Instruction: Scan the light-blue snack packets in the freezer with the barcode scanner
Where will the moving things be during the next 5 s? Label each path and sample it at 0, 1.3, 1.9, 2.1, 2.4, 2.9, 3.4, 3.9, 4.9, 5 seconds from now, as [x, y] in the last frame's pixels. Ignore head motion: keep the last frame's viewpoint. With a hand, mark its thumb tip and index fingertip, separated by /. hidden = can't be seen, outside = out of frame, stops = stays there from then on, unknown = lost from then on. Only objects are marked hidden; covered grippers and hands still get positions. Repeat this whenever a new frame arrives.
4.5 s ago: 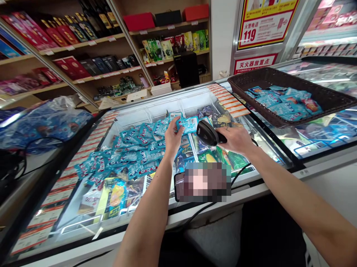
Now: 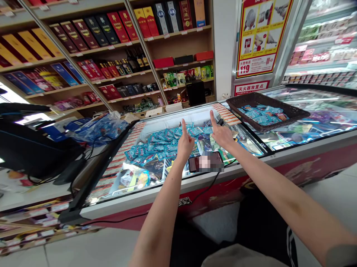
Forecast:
left hand: [193, 140]/[182, 122] [196, 161]/[191, 147] [196, 161]/[191, 148] [195, 161]/[190, 148] [195, 160]/[190, 148] [191, 159]/[191, 150] [196, 169]/[193, 153] [198, 169]/[193, 152] [205, 169]/[198, 155] [205, 168]/[198, 155]
right hand: [216, 131]/[213, 114] [217, 144]/[218, 135] [218, 145]/[216, 141] [217, 146]/[215, 143] [217, 147]/[215, 143] [221, 144]/[219, 145] [220, 144]/[221, 148] [218, 145]/[218, 147] [219, 141]/[216, 142] [220, 140]/[216, 140]

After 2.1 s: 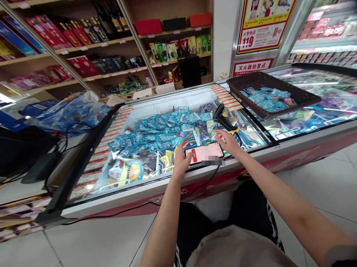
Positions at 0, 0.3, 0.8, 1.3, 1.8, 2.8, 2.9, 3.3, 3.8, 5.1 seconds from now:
black smartphone: [204, 154] [204, 154] [204, 154] [205, 153] [205, 152] [206, 148] [205, 148] [200, 140] [202, 137] [202, 141]
left hand: [192, 153]/[186, 138] [191, 153]/[185, 139] [187, 151]/[186, 141] [193, 163]/[189, 144] [195, 163]/[190, 143] [203, 162]/[195, 146] [203, 161]/[194, 147] [206, 154]/[191, 142] [207, 150]/[191, 136] [202, 150]/[194, 140]
right hand: [217, 137]/[214, 132] [217, 137]/[214, 133] [221, 134]/[219, 134] [220, 135]/[220, 138] [219, 135]/[218, 137] [220, 131]/[216, 132] [221, 129]/[216, 130] [221, 123]/[213, 120] [219, 124]/[211, 124] [215, 128]/[209, 124]

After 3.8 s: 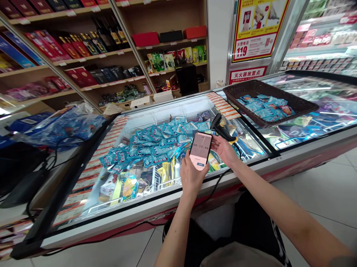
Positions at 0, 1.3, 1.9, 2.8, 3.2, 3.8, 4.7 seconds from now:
black smartphone: [200, 151] [200, 155] [201, 156] stops
left hand: [207, 164]/[189, 150] [200, 165]/[192, 154] [202, 165]/[192, 154] [201, 163]/[196, 153] [199, 164]/[196, 153] stops
right hand: [218, 136]/[209, 136] [214, 141]/[208, 137] [214, 142]/[208, 136] [208, 144]/[210, 139] [210, 145]/[210, 140] [210, 156]/[207, 137] [212, 150]/[206, 139]

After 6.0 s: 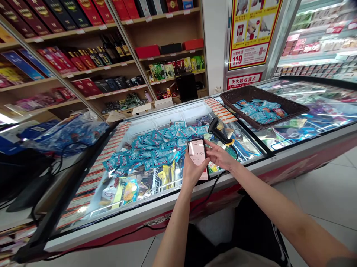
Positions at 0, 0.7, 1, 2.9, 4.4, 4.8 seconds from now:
black smartphone: [198, 159] [199, 160] [200, 161] hidden [185, 152] [197, 163]
left hand: [208, 159]/[191, 147] [202, 165]/[191, 148] [203, 171]/[189, 150] unknown

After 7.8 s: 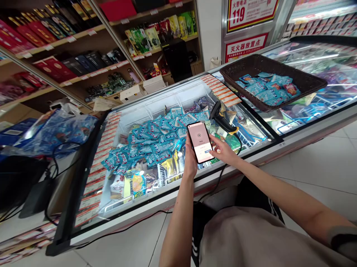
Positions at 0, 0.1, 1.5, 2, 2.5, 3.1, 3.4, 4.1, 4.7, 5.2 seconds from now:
left hand: [186, 144]/[190, 132] [186, 144]/[190, 132] [186, 146]/[192, 132] [186, 145]/[191, 133] [185, 145]/[191, 133] [186, 145]/[191, 134] [185, 145]/[191, 134] [186, 145]/[191, 134] [186, 144]/[191, 133] [197, 155]/[192, 134]
right hand: [210, 152]/[207, 134] [210, 152]/[207, 134] [203, 130]/[210, 137] [209, 146]/[207, 135] [210, 145]/[207, 135] stops

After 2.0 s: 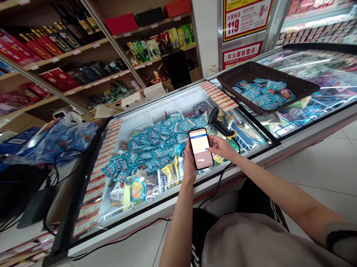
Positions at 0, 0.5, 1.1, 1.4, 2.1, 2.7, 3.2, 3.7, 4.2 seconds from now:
left hand: [185, 150]/[190, 138] [184, 150]/[190, 138] [185, 150]/[190, 138] [185, 150]/[190, 139] [185, 150]/[190, 138] [185, 149]/[190, 138] [197, 159]/[191, 139] stops

